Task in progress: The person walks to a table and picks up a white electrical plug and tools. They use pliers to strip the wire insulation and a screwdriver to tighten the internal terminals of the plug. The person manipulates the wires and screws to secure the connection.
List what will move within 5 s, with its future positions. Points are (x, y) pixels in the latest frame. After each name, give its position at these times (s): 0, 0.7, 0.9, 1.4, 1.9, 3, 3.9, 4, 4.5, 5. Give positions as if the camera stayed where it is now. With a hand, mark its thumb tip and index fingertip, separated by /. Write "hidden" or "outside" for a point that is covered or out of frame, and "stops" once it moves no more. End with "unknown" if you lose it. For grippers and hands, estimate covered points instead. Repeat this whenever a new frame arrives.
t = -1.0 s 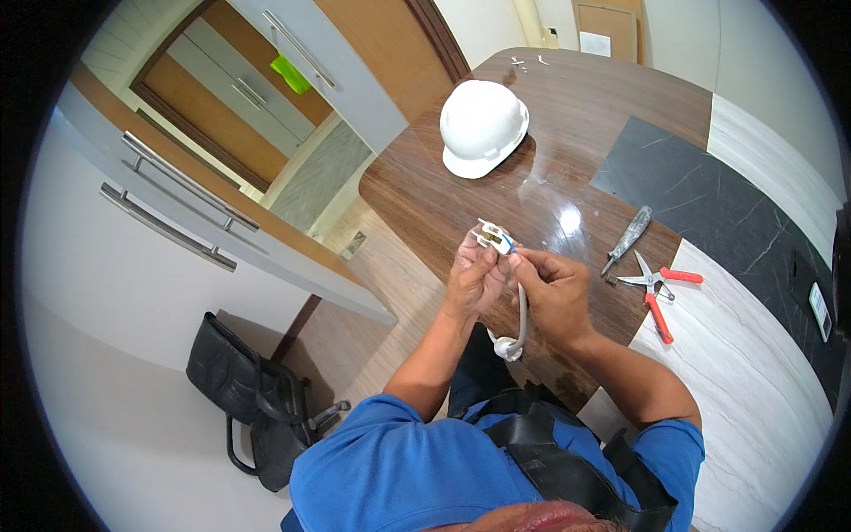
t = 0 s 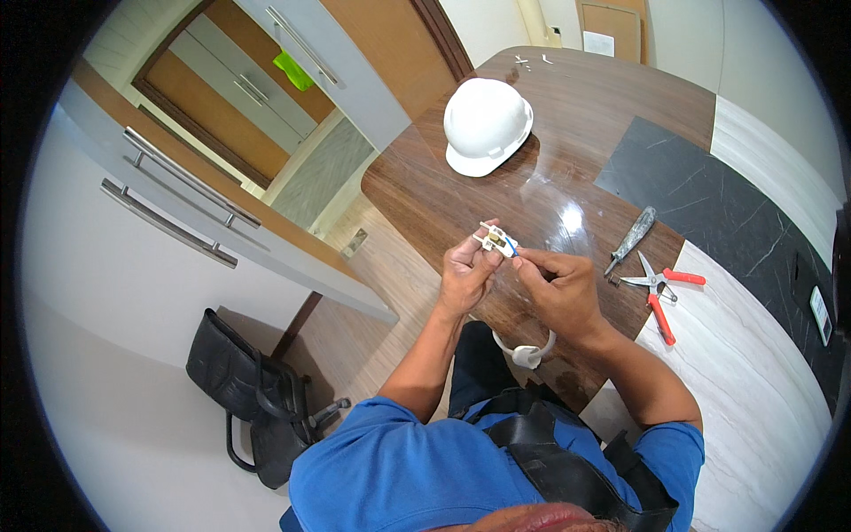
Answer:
white electrical plug: (499, 241) (496, 239) (496, 241) (493, 241) (501, 236) (504, 232) (533, 248) (537, 251) (549, 254) (549, 258)
white cable with plug cover: (549, 342) (556, 342) (557, 341) (543, 340) (550, 335) (542, 335) (527, 310) (529, 312) (535, 319) (524, 318)
gray-handled screwdriver: (630, 238) (630, 238) (630, 238) (630, 238) (630, 238) (630, 238) (629, 241) (628, 242) (606, 206) (588, 209)
left hand: (494, 254)/(498, 220) (493, 253)/(496, 220) (494, 255)/(497, 220) (489, 257)/(492, 220) (500, 253)/(503, 219) (509, 250)/(508, 215) (537, 255)/(540, 241) (541, 257)/(545, 245) (554, 263)/(555, 258) (552, 267)/(556, 260)
right hand: (525, 264)/(519, 254) (526, 259)/(518, 251) (527, 257)/(518, 249) (522, 265)/(513, 255) (528, 254)/(522, 240) (528, 256)/(523, 244) (637, 209)/(662, 210) (635, 218)/(658, 217) (621, 182)/(635, 159) (595, 190)/(613, 159)

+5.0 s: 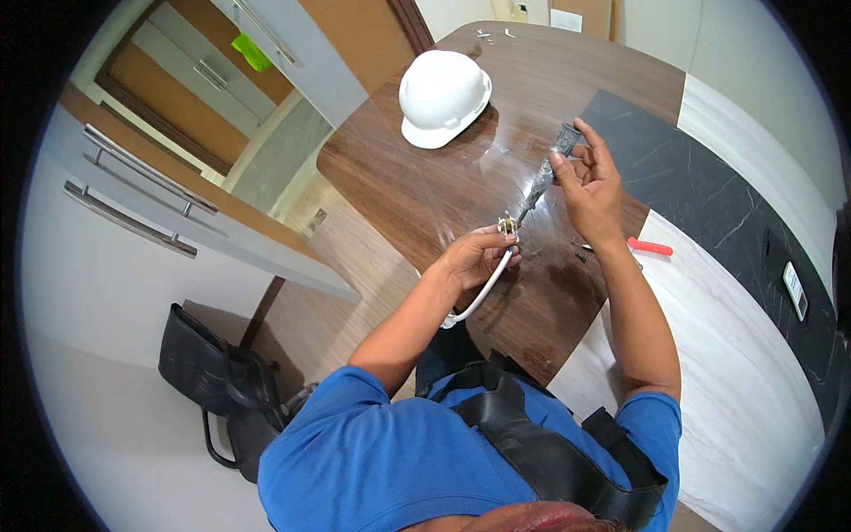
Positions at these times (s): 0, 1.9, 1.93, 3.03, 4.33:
white cable with plug cover: (484, 290) (473, 280) stops
gray-handled screwdriver: (547, 174) (536, 175) (536, 175) (530, 171) (525, 177)
right hand: (554, 157)/(574, 126) (519, 141)/(522, 118) (518, 141)/(521, 119) (525, 135)/(524, 112) (510, 141)/(518, 120)

